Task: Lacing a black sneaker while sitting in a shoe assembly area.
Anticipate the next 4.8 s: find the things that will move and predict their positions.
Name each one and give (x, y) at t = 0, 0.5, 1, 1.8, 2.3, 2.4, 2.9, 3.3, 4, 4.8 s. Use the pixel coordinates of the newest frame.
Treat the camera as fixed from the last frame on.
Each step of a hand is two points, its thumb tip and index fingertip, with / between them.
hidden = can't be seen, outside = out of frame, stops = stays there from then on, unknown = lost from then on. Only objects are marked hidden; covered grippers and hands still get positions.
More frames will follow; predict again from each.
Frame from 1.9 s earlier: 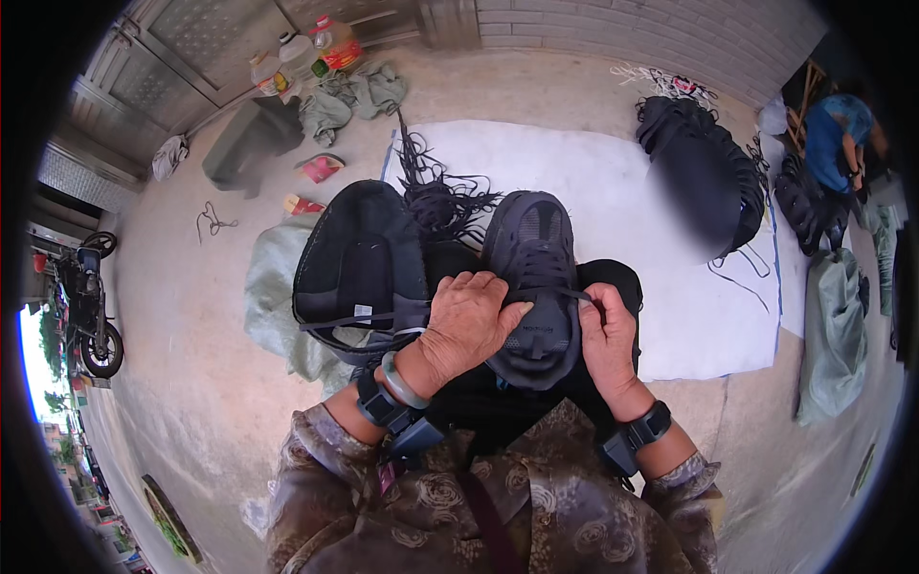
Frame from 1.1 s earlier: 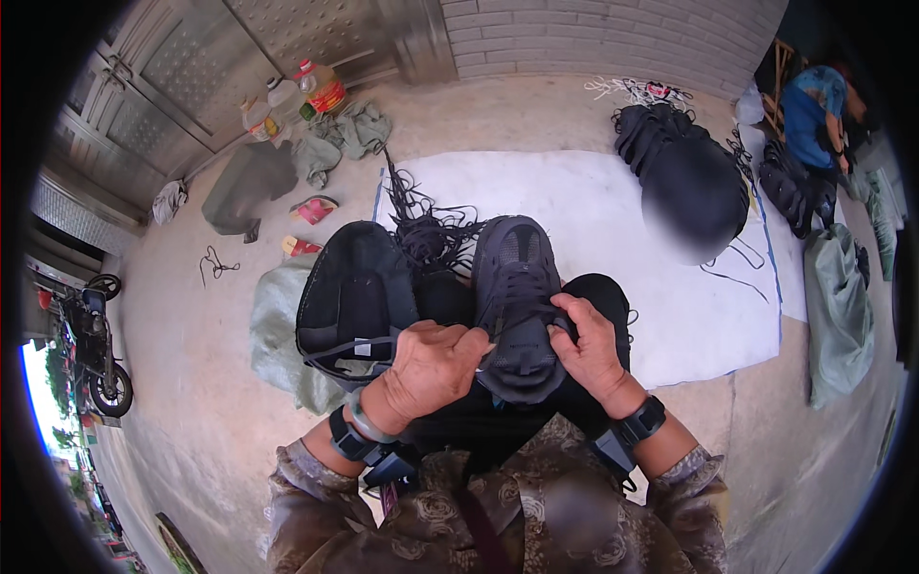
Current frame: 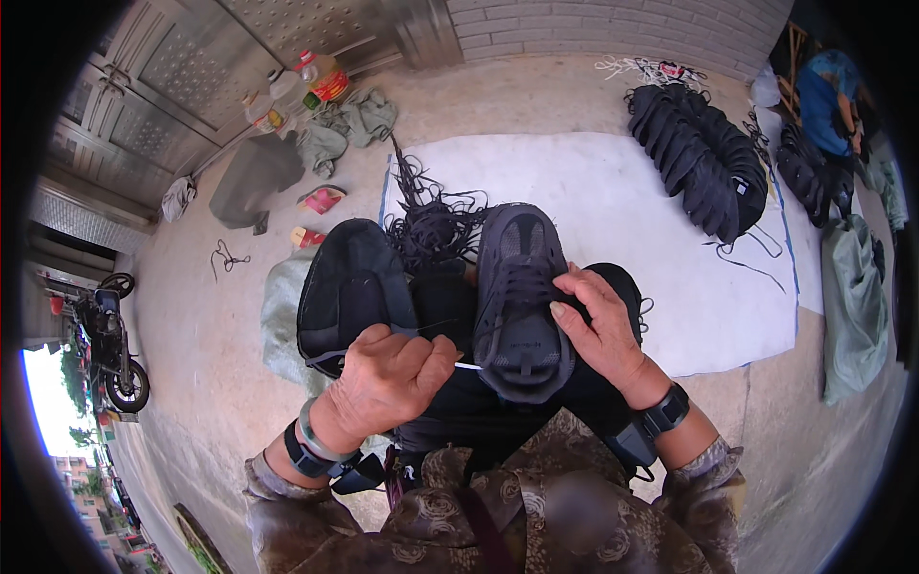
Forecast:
left hand: (431, 361)/(443, 347) (455, 311)/(452, 300) (528, 337)/(535, 323) (514, 339)/(510, 324) (510, 332)/(512, 312) (511, 329)/(513, 310) (511, 323)/(512, 306) (519, 317)/(515, 306) (471, 321)/(477, 303) (227, 321)/(226, 320)
right hand: (555, 310)/(563, 281) (706, 205)/(683, 210) (561, 318)/(549, 296) (542, 330)/(546, 323) (552, 330)/(552, 317) (552, 329)/(552, 316) (547, 321)/(552, 315) (543, 320)/(549, 310) (606, 285)/(608, 278) (657, 332)/(654, 322)

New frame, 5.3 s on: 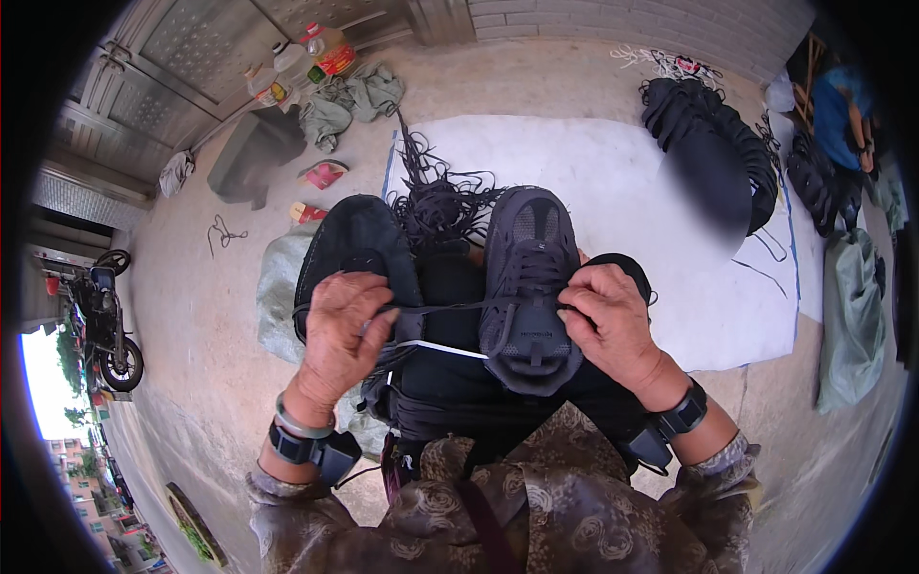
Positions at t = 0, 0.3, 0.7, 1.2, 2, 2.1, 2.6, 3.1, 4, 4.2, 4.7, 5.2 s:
black shoelace: (528, 293) (536, 283) (537, 284) (540, 284) (531, 294) (533, 295) (539, 298) (555, 291) (539, 279) stops
left hand: (386, 318)/(385, 296) (513, 325)/(524, 294) (515, 318)/(523, 301) (530, 301)/(520, 301) (467, 302)/(461, 293) (450, 307)/(456, 291) (288, 309)/(288, 298) (192, 224)/(198, 246) (464, 274)/(470, 288) (466, 283)/(469, 288) (480, 292)/(485, 294) (507, 284)/(499, 285)
right hand: (574, 318)/(572, 302) (559, 301)/(557, 298) (561, 306)/(553, 294) (569, 306)/(572, 303) (583, 312)/(590, 290) (602, 327)/(607, 305) (753, 326)/(755, 313) (834, 278)/(833, 271) (571, 292)/(577, 307) (570, 292)/(574, 304) (572, 299)/(581, 305) (581, 309)/(597, 317)

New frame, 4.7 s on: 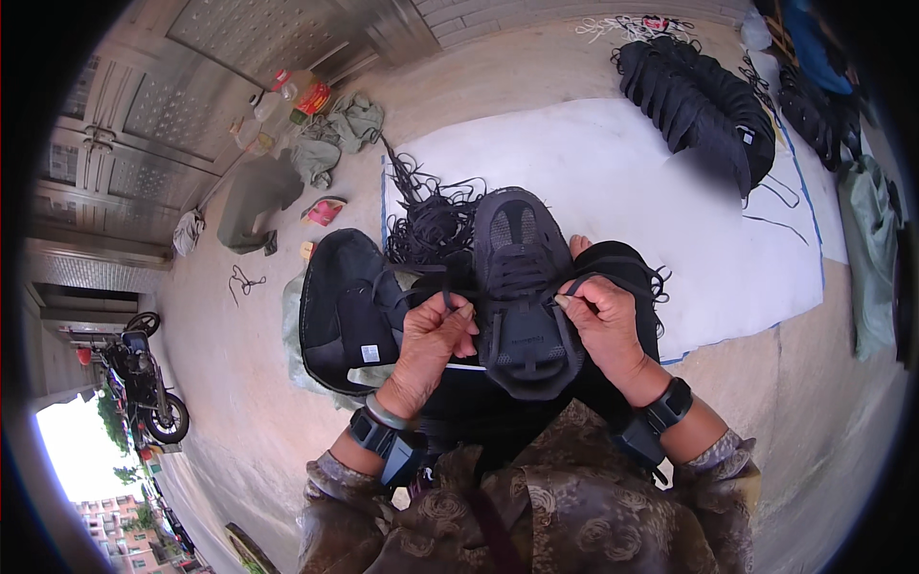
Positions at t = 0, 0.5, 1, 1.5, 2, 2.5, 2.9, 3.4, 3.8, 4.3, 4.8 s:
black shoelace: (523, 284) (518, 279) (512, 283) (509, 297) (551, 291) (548, 292) (561, 299) (528, 302) stops
left hand: (466, 307)/(472, 308) (492, 294)/(484, 297) (518, 334)/(482, 293) (501, 326)/(497, 300) (515, 332)/(509, 305) (547, 313)/(540, 307) (548, 322)/(547, 310) (325, 418)/(322, 413) (460, 311)/(460, 279) (449, 292)/(452, 277) (467, 280)/(478, 300)
right hand: (558, 298)/(569, 302) (569, 307)/(587, 312) (544, 321)/(538, 313) (527, 317)/(529, 311) (698, 388)/(701, 372) (567, 326)/(568, 292) (567, 325)/(562, 299) (562, 340)/(568, 309) (581, 338)/(587, 318) (601, 336)/(605, 331) (620, 345)/(624, 330)

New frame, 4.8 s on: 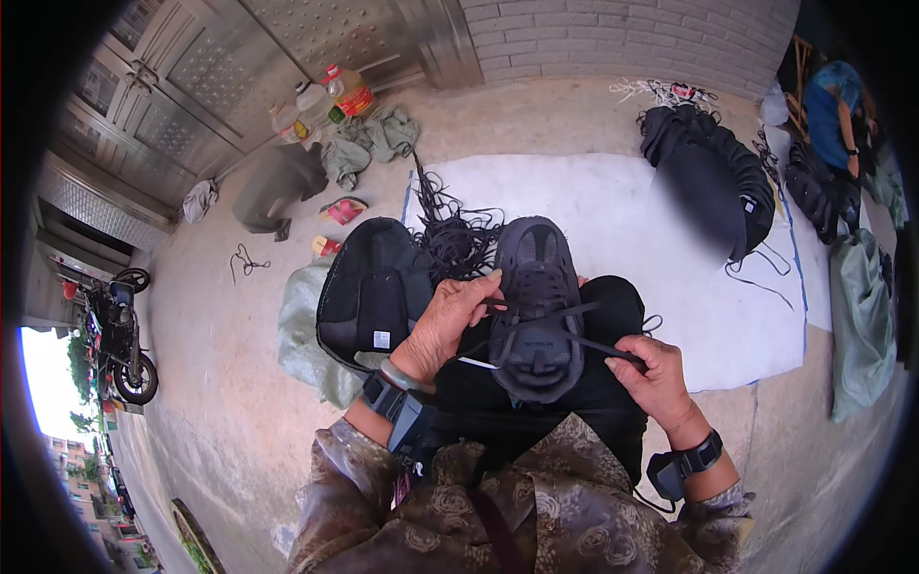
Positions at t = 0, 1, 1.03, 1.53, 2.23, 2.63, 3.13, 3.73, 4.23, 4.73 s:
black shoelace: (540, 313) (537, 317) (538, 317) (532, 318) (540, 307) (534, 296) stops
left hand: (493, 284)/(499, 303) (449, 361)/(459, 348) (445, 361)/(455, 350) (358, 368)/(373, 352) (232, 275)/(229, 284) (460, 335)/(467, 354) (474, 302)/(482, 317) (475, 316)/(479, 315) (474, 314)/(475, 319) (496, 317)/(495, 327)
right hand: (617, 360)/(623, 348) (718, 359)/(718, 351) (721, 359)/(721, 352) (763, 365)/(762, 354) (803, 283)/(805, 285) (605, 313)/(598, 333) (571, 315)/(572, 319) (572, 318)/(580, 321) (561, 318)/(574, 318) (563, 343)/(594, 343)

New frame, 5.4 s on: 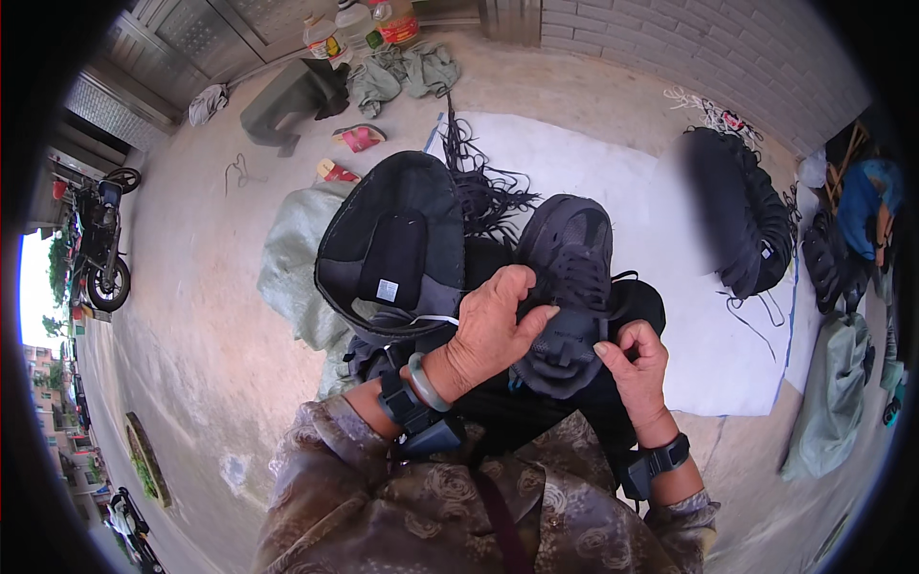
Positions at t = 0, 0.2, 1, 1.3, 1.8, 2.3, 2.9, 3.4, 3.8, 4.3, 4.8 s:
black shoelace: (573, 283) (572, 285) (578, 298) (578, 283) (572, 272) (567, 306) (570, 300) (572, 307) (570, 312) (577, 313) (569, 293)
left hand: (544, 314)/(533, 287) (539, 329)/(540, 293) (541, 324)/(546, 302) (576, 340)/(588, 320) (584, 340)/(589, 329) (309, 313)/(307, 302) (530, 271)/(529, 266) (541, 289)/(541, 297) (508, 326)/(516, 288) (378, 275)/(378, 264) (460, 303)/(463, 332)
right hand: (597, 344)/(625, 352) (596, 330)/(607, 325) (674, 415)/(678, 415) (632, 384)/(640, 361) (600, 345)/(602, 322) (591, 351)/(603, 318) (620, 383)/(624, 379) (690, 368)/(693, 362) (709, 395)/(715, 386) (713, 361)/(715, 361) (610, 331)/(601, 340)

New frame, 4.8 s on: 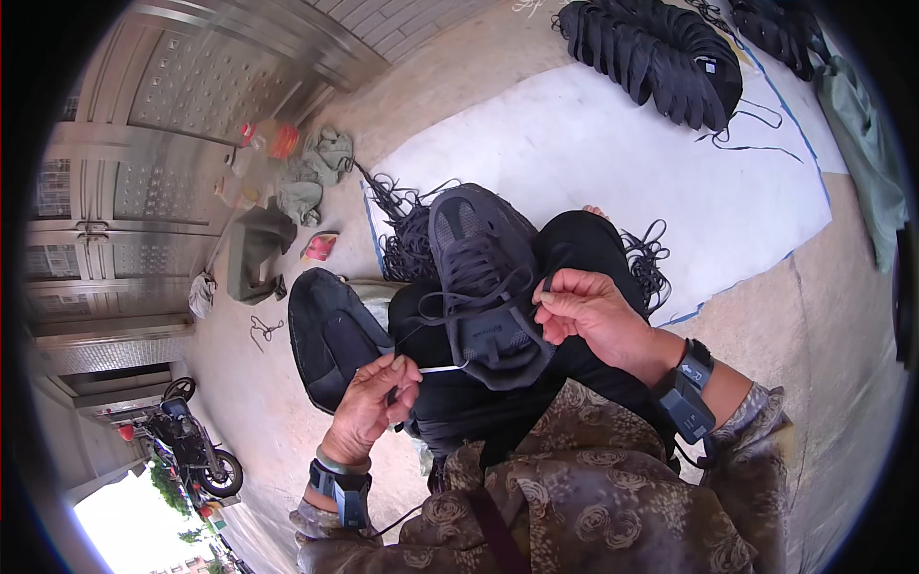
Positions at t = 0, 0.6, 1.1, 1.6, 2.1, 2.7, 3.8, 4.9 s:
left hand: (396, 357)/(415, 376) (425, 343)/(439, 366) (411, 346)/(432, 358) (422, 330)/(435, 332) (451, 316)/(446, 318) (470, 312)/(464, 310) (455, 318)/(442, 307) (425, 403)/(418, 393)
right hand: (545, 292)/(542, 306) (538, 290)/(533, 299) (536, 292)/(532, 301) (537, 305)/(549, 306) (553, 310)/(572, 306) (500, 326)/(493, 320) (608, 340)/(604, 331) (554, 293)/(555, 280)

